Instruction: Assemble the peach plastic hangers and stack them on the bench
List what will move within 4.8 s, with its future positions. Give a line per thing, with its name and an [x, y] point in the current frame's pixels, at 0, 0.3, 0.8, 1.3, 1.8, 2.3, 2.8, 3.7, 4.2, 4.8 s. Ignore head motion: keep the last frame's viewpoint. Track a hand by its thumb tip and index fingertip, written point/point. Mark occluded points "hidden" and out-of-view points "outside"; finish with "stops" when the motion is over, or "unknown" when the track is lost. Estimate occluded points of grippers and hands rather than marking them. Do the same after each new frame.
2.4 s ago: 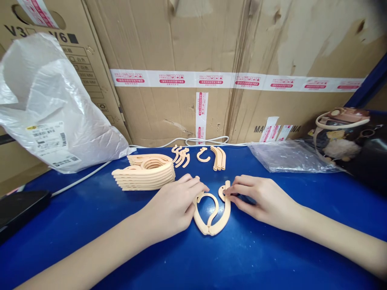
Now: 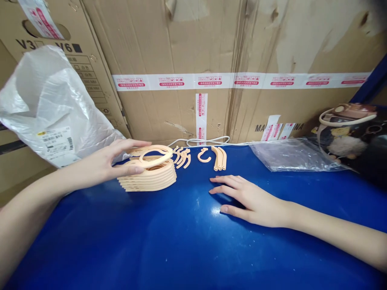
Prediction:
folded peach plastic hanger: [159, 168] [146, 161] stops
right hand: [222, 210]/[210, 195] [223, 210]/[211, 195] [222, 210]/[210, 195] [222, 211]/[210, 196] [222, 210]/[210, 195] [222, 211]/[210, 195] [223, 211]/[210, 195] [215, 150]/[225, 148] unknown

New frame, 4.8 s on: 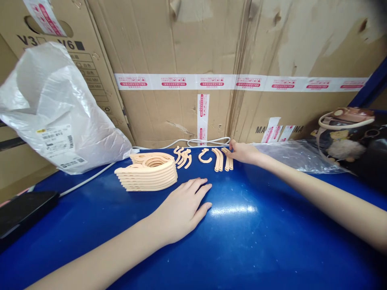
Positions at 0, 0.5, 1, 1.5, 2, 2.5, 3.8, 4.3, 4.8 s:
long peach hanger arm: [227, 158] [239, 209] [233, 224] [232, 225] [228, 220] stops
long peach hanger arm: [231, 157] [237, 204] [228, 216] [226, 215] [224, 211] [226, 211] [218, 208] [217, 209] [220, 210]
peach hanger hook: [202, 158] [202, 158] [201, 159] [201, 157] [223, 192] [230, 196] [231, 199] stops
short peach hanger end piece: hidden hidden hidden hidden hidden hidden [182, 153] [194, 152] [202, 188]
short peach hanger end piece: hidden hidden hidden hidden hidden hidden [178, 153] [193, 150] [205, 181]
right hand: [228, 154]/[229, 150] [230, 203]/[229, 198] [201, 157]/[206, 155] [202, 157]/[205, 157] [233, 202]/[235, 204] [231, 198]/[235, 198] [181, 151]/[178, 148] [206, 143]/[206, 143] [214, 181]/[213, 183]

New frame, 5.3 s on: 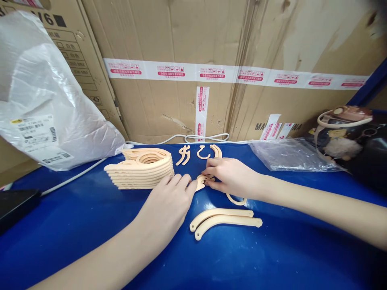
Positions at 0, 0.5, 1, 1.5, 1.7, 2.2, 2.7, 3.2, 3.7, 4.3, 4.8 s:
long peach hanger arm: [227, 219] [227, 219] [228, 220] [232, 221] [235, 223] [187, 205] [196, 205] [193, 197] [191, 194] stops
peach hanger hook: [232, 200] [230, 199] [236, 189] [226, 174] [218, 171] [220, 171] [227, 170] stops
left hand: [186, 194]/[193, 189] [183, 191]/[197, 183] [218, 227]/[212, 220] [216, 222]/[213, 222] [220, 221]/[216, 219] [204, 175]/[203, 196] [213, 207]/[205, 212] [212, 201]/[213, 202] [210, 201]/[214, 198] [206, 202]/[213, 198] [208, 202]/[214, 192]
right hand: [207, 181]/[206, 179] [234, 184]/[222, 183] [233, 181]/[231, 181] [224, 188]/[226, 190] [218, 183]/[221, 185] [220, 182]/[218, 186] [223, 179]/[222, 171] [224, 180]/[216, 163] [222, 183]/[216, 166] [222, 184]/[218, 166] [223, 183]/[217, 161]

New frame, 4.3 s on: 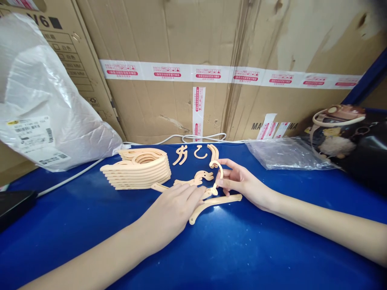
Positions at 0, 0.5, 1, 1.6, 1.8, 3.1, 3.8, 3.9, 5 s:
long peach hanger arm: [184, 193] [184, 192] [180, 193] [177, 204] [180, 213] [174, 225] [173, 221] [173, 222] [178, 224]
long peach hanger arm: [213, 201] [213, 201] [213, 201] [214, 202] [219, 198] [220, 198] [222, 199] [222, 199] [226, 200]
peach hanger hook: [220, 172] [221, 171] [224, 171] [209, 166] [207, 166] [206, 173] [206, 174] [206, 175] [203, 172]
left hand: [200, 201]/[207, 197] [202, 201]/[208, 191] [203, 197]/[208, 191] [205, 189]/[200, 205] [208, 189]/[207, 197] [206, 194]/[208, 188] [205, 192]/[210, 187] [206, 192]/[210, 188] [211, 196]/[208, 195]
right hand: [215, 182]/[212, 165] [216, 182]/[211, 161] [216, 183]/[216, 161] [213, 203]/[208, 207] [221, 198]/[211, 200] [211, 205]/[219, 203] [212, 204]/[221, 202] [211, 204]/[222, 203] [213, 206]/[222, 207]

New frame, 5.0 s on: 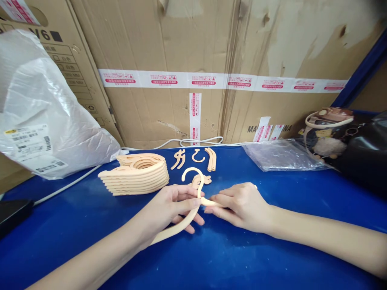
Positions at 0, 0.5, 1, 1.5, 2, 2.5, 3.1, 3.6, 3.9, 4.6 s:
long peach hanger arm: [177, 229] [173, 214] [170, 210] [169, 209] [186, 219] [207, 210] [226, 200] [227, 197] [225, 199] [223, 202]
long peach hanger arm: [223, 203] [221, 200] [218, 192] [217, 188] [211, 188] [221, 175] [226, 177] [229, 172] [229, 171] [227, 169]
peach hanger hook: [200, 176] [211, 179] [208, 177] [204, 177] [201, 185] [214, 177] [224, 183] [223, 177] stops
short peach hanger end piece: [187, 187] [187, 187] [187, 187] [187, 187] [187, 187] [187, 187] [193, 187] [194, 185] [190, 185] [192, 197]
left hand: [208, 200]/[206, 199] [202, 205]/[205, 203] [202, 203]/[206, 196] [196, 203]/[203, 186] [207, 225]/[210, 219] [204, 213]/[208, 210] [191, 202]/[203, 192] [180, 191]/[202, 181] [193, 187]/[193, 183] [196, 198]/[193, 210]
right hand: [210, 210]/[220, 210] [206, 210]/[222, 209] [206, 206]/[213, 182] [213, 193]/[208, 185] [211, 198]/[208, 196] [223, 176]/[221, 180] [222, 179]/[226, 180] [220, 199]/[219, 202] [218, 204]/[214, 199] [217, 207]/[211, 202]

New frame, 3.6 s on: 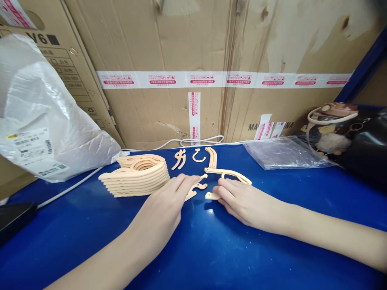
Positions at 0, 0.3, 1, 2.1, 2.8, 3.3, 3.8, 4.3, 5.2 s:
long peach hanger arm: [227, 197] [225, 200] [223, 202] [224, 201] [224, 205] [223, 209] [223, 210] [223, 208] [222, 217]
long peach hanger arm: [229, 172] [228, 171] [227, 169] [226, 168] [224, 177] [223, 181] [223, 181] [223, 177] [214, 178]
peach hanger hook: [223, 177] [222, 177] [221, 177] [221, 176] [219, 183] [218, 188] [218, 187] [218, 184] [211, 185]
short peach hanger end piece: [192, 186] [188, 187] [191, 198] [194, 207] [195, 211] [195, 215] [194, 216] [196, 216] hidden
left hand: [179, 192]/[202, 182] [192, 188]/[192, 184] [195, 200]/[193, 211] [203, 209]/[198, 202] [203, 211]/[193, 206] [204, 213]/[191, 217] [203, 213]/[191, 219] [204, 213]/[195, 214] [203, 231]/[195, 234]
right hand: [220, 200]/[219, 202] [218, 204]/[215, 200] [216, 208]/[211, 202] [218, 209]/[210, 200] [217, 211]/[208, 207] [217, 216]/[209, 216] [217, 216]/[209, 215] [217, 213]/[208, 209] [224, 185]/[215, 188]

